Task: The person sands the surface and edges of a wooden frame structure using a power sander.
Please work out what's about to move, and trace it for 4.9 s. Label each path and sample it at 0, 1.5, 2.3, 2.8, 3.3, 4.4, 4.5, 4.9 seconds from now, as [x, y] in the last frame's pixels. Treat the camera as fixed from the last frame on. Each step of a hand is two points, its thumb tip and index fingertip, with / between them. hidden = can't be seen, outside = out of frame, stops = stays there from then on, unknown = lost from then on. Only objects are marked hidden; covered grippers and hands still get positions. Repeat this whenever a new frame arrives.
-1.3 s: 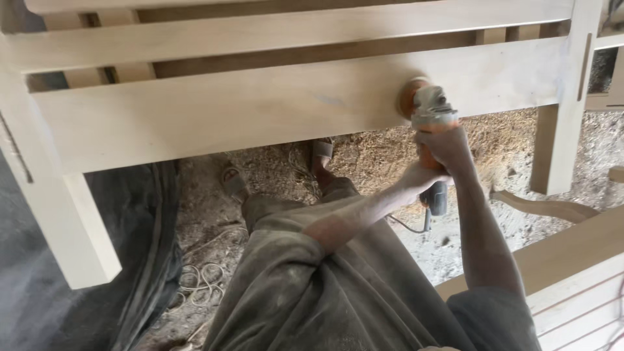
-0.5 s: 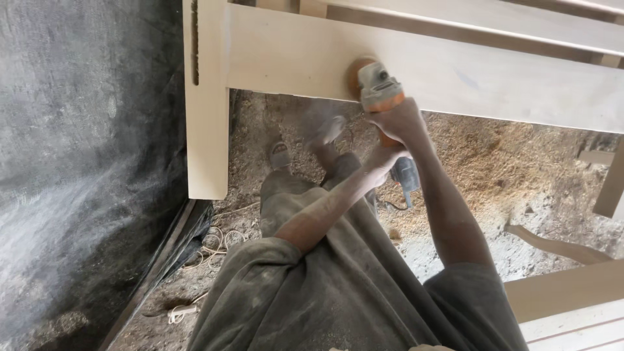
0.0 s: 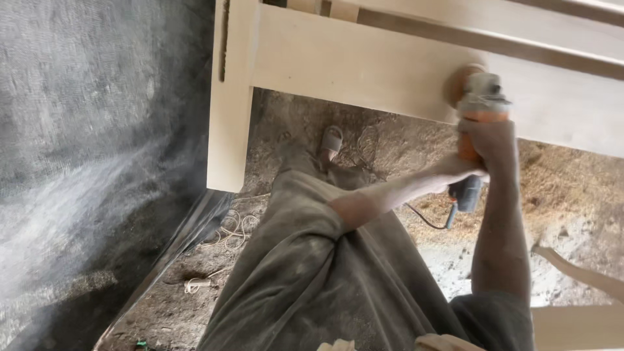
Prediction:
orange and grey power sander: [480, 125] [311, 128] [340, 132] [418, 149] [301, 117] [486, 141] [473, 142] [342, 107]
left hand: [481, 182]/[478, 177] [326, 175]/[330, 165] [353, 180]/[357, 174] [403, 201]/[402, 196] [315, 167]/[321, 160] [479, 189]/[478, 184] [470, 189]/[474, 180] [362, 156]/[365, 149]
right hand: [457, 133]/[461, 130] [288, 127]/[306, 129] [321, 129]/[337, 139] [400, 147]/[413, 154] [282, 119]/[299, 127] [472, 138]/[480, 144] [459, 152]/[461, 146] [321, 108]/[333, 106]

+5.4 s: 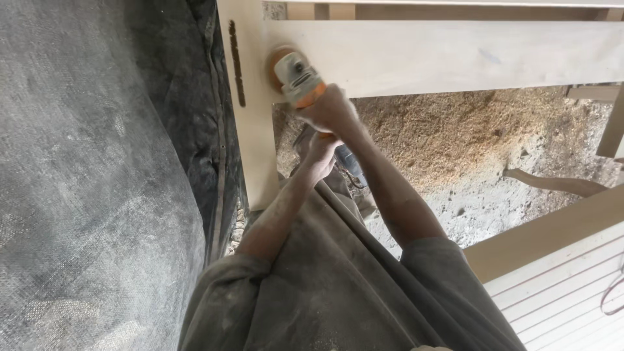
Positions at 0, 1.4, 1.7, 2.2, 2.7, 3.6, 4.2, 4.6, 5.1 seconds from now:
orange and grey power sander: [312, 100] [407, 71] [352, 69] [299, 72] [404, 73] [453, 71] [349, 66] [315, 68] [394, 72]
left hand: [352, 131]/[353, 125] [428, 116]/[425, 110] [385, 112]/[383, 103] [342, 103]/[339, 95] [424, 116]/[422, 110] [465, 120]/[460, 115] [377, 108]/[376, 100] [353, 102]/[350, 96] [423, 106]/[419, 101]
right hand: [297, 113]/[308, 106] [390, 79]/[398, 74] [337, 81]/[350, 76] [286, 86]/[293, 78] [387, 79]/[399, 77] [436, 77]/[441, 72] [330, 75]/[340, 68] [299, 82]/[308, 74] [376, 83]/[386, 75]

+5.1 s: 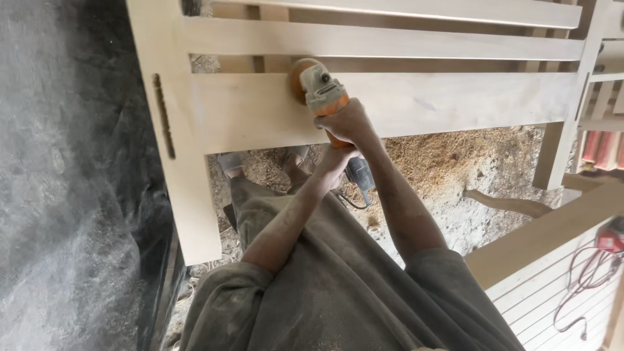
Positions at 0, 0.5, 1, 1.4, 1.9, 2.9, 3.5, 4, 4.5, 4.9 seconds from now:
orange and grey power sander: [334, 115] [427, 111] [480, 120] [444, 127] [341, 129] [312, 217] [291, 294] [235, 327] [218, 312] [139, 241]
left hand: [364, 149]/[361, 142] [446, 150]/[440, 143] [355, 111]/[349, 84] [248, 104]/[228, 78] [210, 169]/[188, 145] [218, 222]/[200, 199] [227, 232]/[223, 211] [207, 269]/[219, 253] [161, 340]/[191, 317] [57, 262]/[87, 252]
right hand: [317, 125]/[327, 117] [411, 117]/[417, 111] [468, 122]/[470, 112] [429, 129]/[433, 118] [323, 139]/[331, 127] [296, 214]/[299, 200] [277, 290]/[285, 275] [226, 317]/[245, 302] [213, 308]/[222, 304] [133, 231]/[142, 229]

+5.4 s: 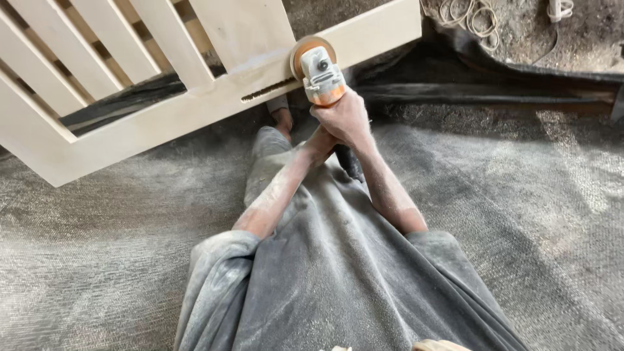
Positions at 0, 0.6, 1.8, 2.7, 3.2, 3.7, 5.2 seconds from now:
orange and grey power sander: [330, 100] [368, 83] [362, 70] [391, 67] [386, 71] [382, 77] [401, 68]
left hand: [352, 135]/[350, 116] [380, 123]/[381, 107] [369, 107]/[372, 99] [399, 99]/[399, 97] [392, 113]/[393, 104] [386, 114]/[385, 106] [407, 112]/[408, 105]
right hand: [316, 107]/[326, 95] [351, 84]/[362, 76] [357, 77]/[373, 72] [385, 72]/[397, 72] [385, 76]/[398, 75] [382, 82]/[395, 79] [388, 73]/[399, 70]

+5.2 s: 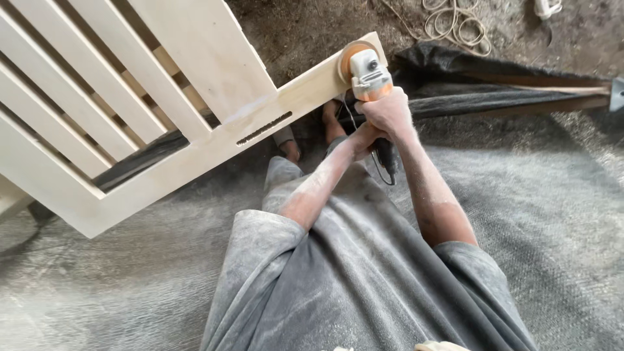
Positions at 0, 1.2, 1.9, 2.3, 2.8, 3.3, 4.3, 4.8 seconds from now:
orange and grey power sander: [374, 98] [260, 159] [365, 117] [293, 151] [296, 140] [278, 150] [357, 119] [323, 132]
left hand: [392, 134]/[393, 128] [302, 185]/[304, 175] [381, 153]/[383, 148] [327, 180]/[328, 168] [334, 163]/[334, 154] [313, 174]/[309, 151] [217, 132]/[218, 128] [212, 137]/[213, 137]
right hand: [359, 106]/[369, 101] [239, 176]/[254, 164] [347, 128]/[355, 120] [270, 167]/[283, 157] [275, 156]/[290, 148] [257, 170]/[269, 162] [343, 125]/[347, 116] [312, 142]/[320, 132]

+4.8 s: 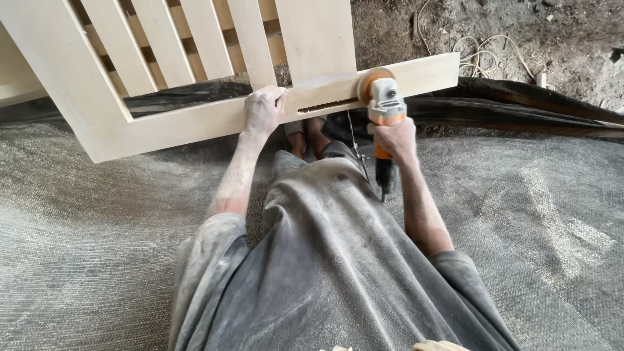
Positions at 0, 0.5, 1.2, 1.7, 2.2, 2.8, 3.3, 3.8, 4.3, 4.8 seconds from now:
orange and grey power sander: [386, 123] [424, 110] [277, 143] [247, 143] [347, 126] [228, 142] [250, 151] [365, 134] [385, 122] [262, 143]
left hand: [286, 91]/[285, 92] [222, 131]/[223, 131] [291, 201]/[294, 185] [272, 161]/[278, 147] [358, 165]/[357, 159] [263, 173]/[260, 158] [285, 172]/[282, 157] [379, 168]/[378, 159] [389, 163]/[388, 157] [290, 175]/[289, 164]
right hand: [373, 129]/[381, 123] [411, 118]/[416, 113] [255, 145]/[270, 141] [218, 156]/[236, 148] [329, 134]/[339, 129] [190, 156]/[210, 152] [217, 161]/[238, 155] [347, 131]/[361, 134] [368, 125]/[377, 121] [230, 152]/[247, 149]

